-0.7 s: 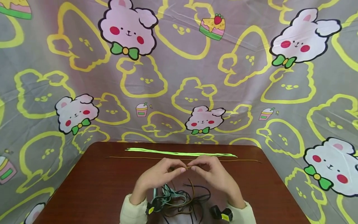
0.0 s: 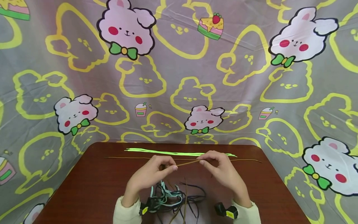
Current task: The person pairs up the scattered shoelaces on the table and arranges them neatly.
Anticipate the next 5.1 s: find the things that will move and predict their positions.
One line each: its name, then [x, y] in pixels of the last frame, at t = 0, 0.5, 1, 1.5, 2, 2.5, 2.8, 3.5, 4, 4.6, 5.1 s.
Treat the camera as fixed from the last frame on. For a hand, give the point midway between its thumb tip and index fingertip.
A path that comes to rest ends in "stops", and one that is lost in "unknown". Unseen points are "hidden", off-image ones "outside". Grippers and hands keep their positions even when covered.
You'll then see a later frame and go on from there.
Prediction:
brown shoelace: [182, 165] [182, 164] [184, 161] [182, 158] [183, 157] [184, 157] [184, 157] [186, 164] [185, 171] [184, 177] [185, 169]
left hand: [177, 170] [176, 169] [173, 165] [163, 165] [152, 162] [141, 166] [131, 166] [111, 168] [106, 170] [109, 168] [108, 166]
right hand: [199, 162] [208, 158] [220, 152] [228, 150] [237, 148] [245, 149] [250, 151] [261, 161] [262, 169] [259, 178] [261, 172]

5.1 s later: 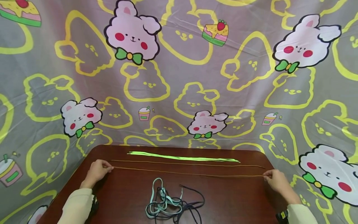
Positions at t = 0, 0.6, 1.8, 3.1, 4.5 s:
brown shoelace: [187, 174] [188, 175] [187, 166] [185, 164] [188, 165]
left hand: [111, 169] [108, 170] [109, 163] [117, 157] [163, 176]
right hand: [265, 178] [269, 179] [270, 175] [251, 168] [169, 182]

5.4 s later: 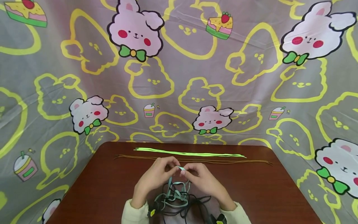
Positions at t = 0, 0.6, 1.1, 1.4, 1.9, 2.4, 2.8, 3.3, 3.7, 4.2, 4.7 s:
light blue shoelace: [177, 168] [184, 162] [191, 160] [191, 159] [194, 158] [193, 156] [193, 154] [192, 153] [192, 153] [188, 155] [187, 160]
left hand: [180, 169] [180, 168] [178, 165] [176, 163] [173, 161] [165, 159] [159, 155] [153, 153] [148, 153] [138, 154] [132, 158]
right hand: [181, 174] [196, 164] [209, 160] [214, 159] [220, 157] [223, 157] [229, 155] [233, 154] [236, 153] [235, 155] [240, 158]

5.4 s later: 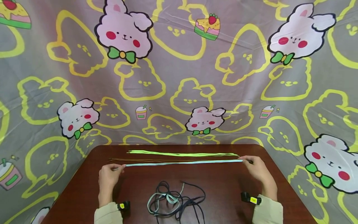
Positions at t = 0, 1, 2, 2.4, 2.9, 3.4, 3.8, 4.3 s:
light blue shoelace: [183, 163] [183, 171] [183, 165] stops
left hand: [123, 167] [126, 166] [127, 167] [126, 164] [146, 167] [167, 174] [168, 174] [176, 182]
right hand: [241, 161] [242, 169] [240, 167] [243, 168] [234, 162] [177, 189] [169, 206] [173, 201]

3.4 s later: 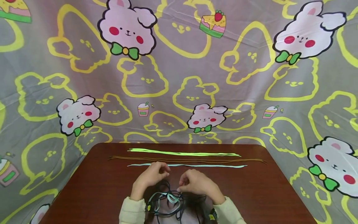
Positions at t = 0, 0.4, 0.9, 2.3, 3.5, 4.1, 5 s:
light blue shoelace: [169, 197] [168, 196] [173, 193] [188, 170] [188, 161] [187, 158] [187, 155]
left hand: [170, 173] [170, 173] [179, 181] [165, 178] [144, 165] [136, 159] [129, 156]
right hand: [180, 188] [172, 206] [176, 201] [212, 171] unknown

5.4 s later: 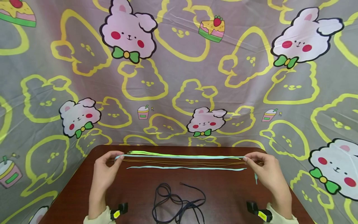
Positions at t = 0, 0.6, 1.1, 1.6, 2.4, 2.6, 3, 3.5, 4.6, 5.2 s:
light blue shoelace: [186, 157] [184, 158] [183, 158] [181, 161] [180, 171] [181, 175] [182, 178] [184, 178] [185, 171] [185, 171]
left hand: [123, 156] [118, 156] [116, 157] [115, 160] [116, 169] [116, 175] [117, 183] [121, 183] [125, 171] [126, 166]
right hand: [244, 159] [245, 158] [246, 158] [243, 162] [243, 174] [244, 176] [248, 179] [251, 180] [249, 173] [247, 170]

